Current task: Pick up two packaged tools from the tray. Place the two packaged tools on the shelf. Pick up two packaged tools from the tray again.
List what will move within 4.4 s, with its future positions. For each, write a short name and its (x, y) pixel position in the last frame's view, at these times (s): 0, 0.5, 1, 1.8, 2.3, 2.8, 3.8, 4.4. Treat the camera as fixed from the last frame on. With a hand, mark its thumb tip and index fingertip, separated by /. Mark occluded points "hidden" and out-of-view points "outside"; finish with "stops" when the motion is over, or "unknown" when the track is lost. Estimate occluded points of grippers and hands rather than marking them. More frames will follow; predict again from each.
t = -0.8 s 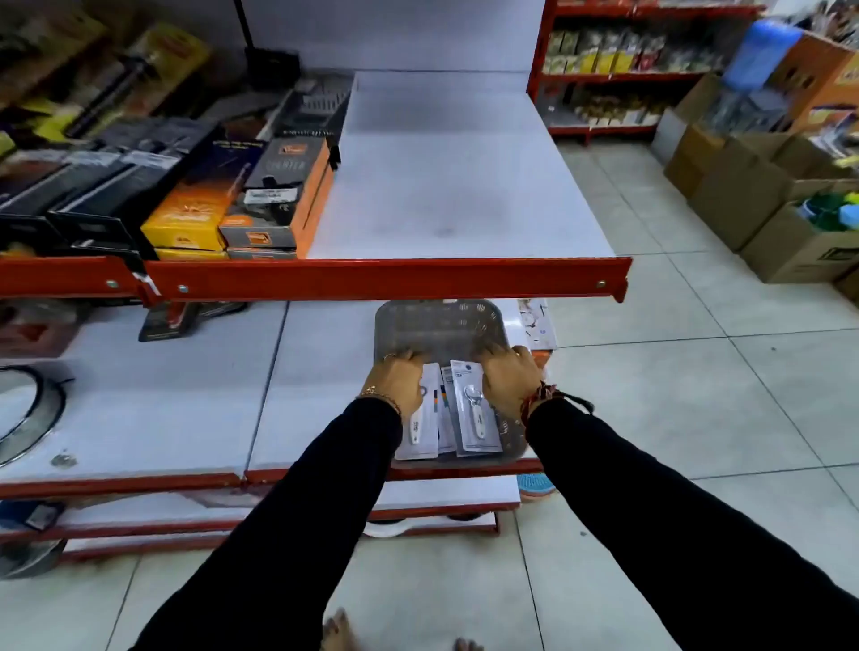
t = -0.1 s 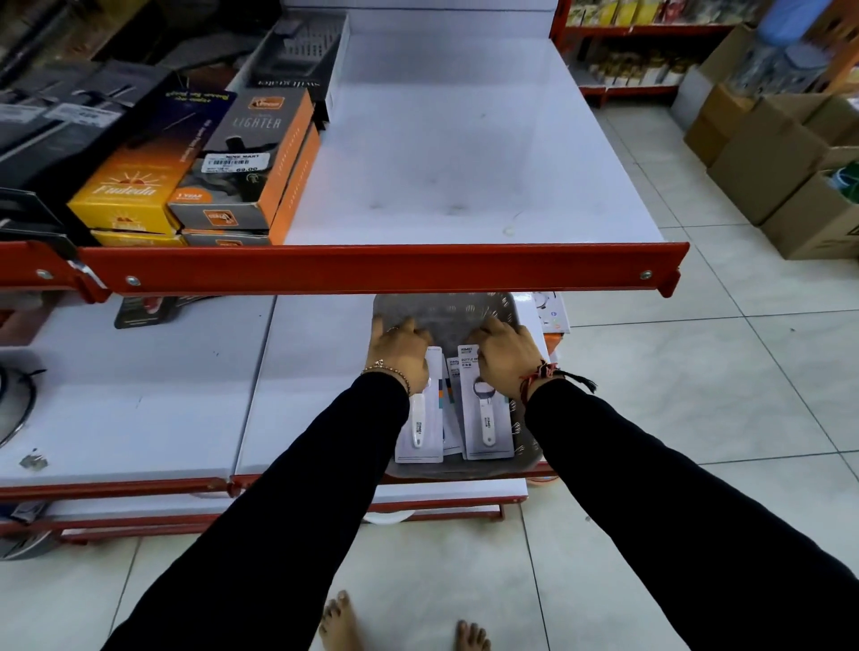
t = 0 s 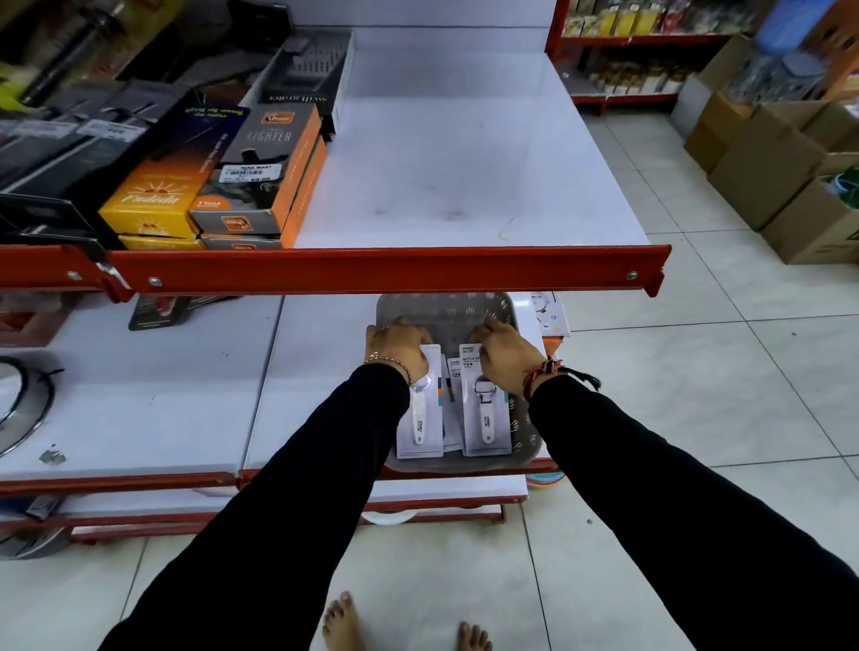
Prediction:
white bottle opener pack: (420, 403) (417, 420) (400, 325) (364, 175) (375, 199) stops
white bottle opener pack: (485, 401) (509, 425) (608, 337) (458, 163) (464, 210) stops
left hand: (414, 355)/(427, 344) (399, 344)/(426, 336) (363, 172)/(413, 164) (355, 99)/(382, 87) (375, 166)/(389, 139) (424, 157)/(423, 143) (432, 386)/(425, 359) (427, 360)/(432, 346)
right hand: (491, 353)/(474, 341) (534, 371)/(496, 330) (600, 186)/(548, 137) (464, 98)/(438, 93) (463, 159)/(437, 132) (510, 165)/(488, 153) (478, 376)/(469, 353) (478, 353)/(476, 342)

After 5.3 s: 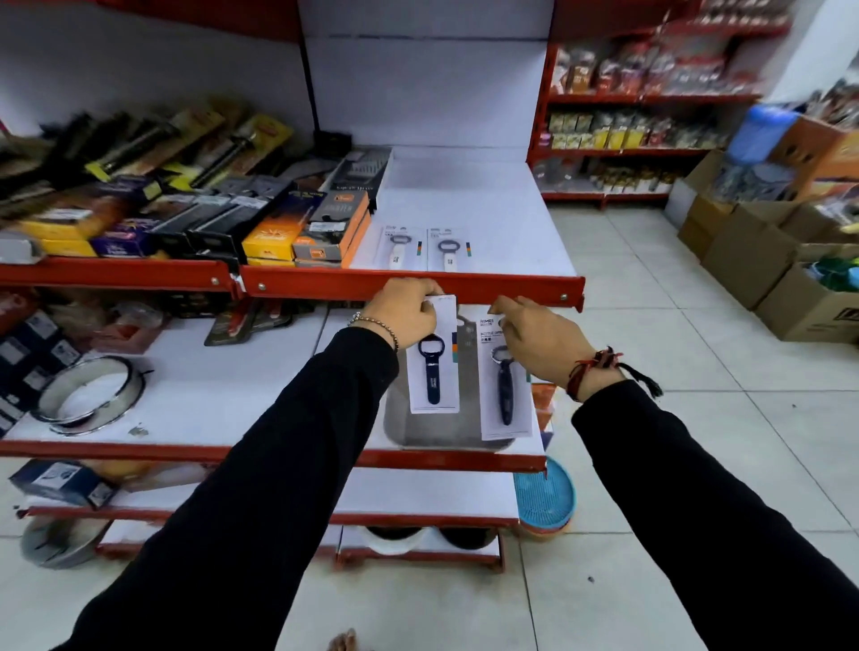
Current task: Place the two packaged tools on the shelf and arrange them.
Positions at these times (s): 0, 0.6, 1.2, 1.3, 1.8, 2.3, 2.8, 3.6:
dark blue bottle opener pack: (432, 356) (485, 196) (493, 256) (493, 261) (493, 261) hidden hidden (488, 259)
black bottle opener pack: (505, 377) (555, 201) (545, 257) (542, 263) (542, 263) hidden hidden (540, 261)
left hand: (422, 300)/(440, 294) (479, 138)/(495, 136) (486, 213)/(495, 212) (486, 217)/(495, 213) (459, 210)/(468, 196) (389, 254)/(408, 239) (395, 252)/(405, 243) (501, 267)/(494, 248)
right hand: (512, 316)/(495, 306) (574, 139)/(557, 136) (545, 217)/(529, 218) (543, 220)/(529, 218) (520, 208)/(512, 200) (456, 260)/(455, 246) (448, 261)/(450, 247) (550, 265)/(538, 246)

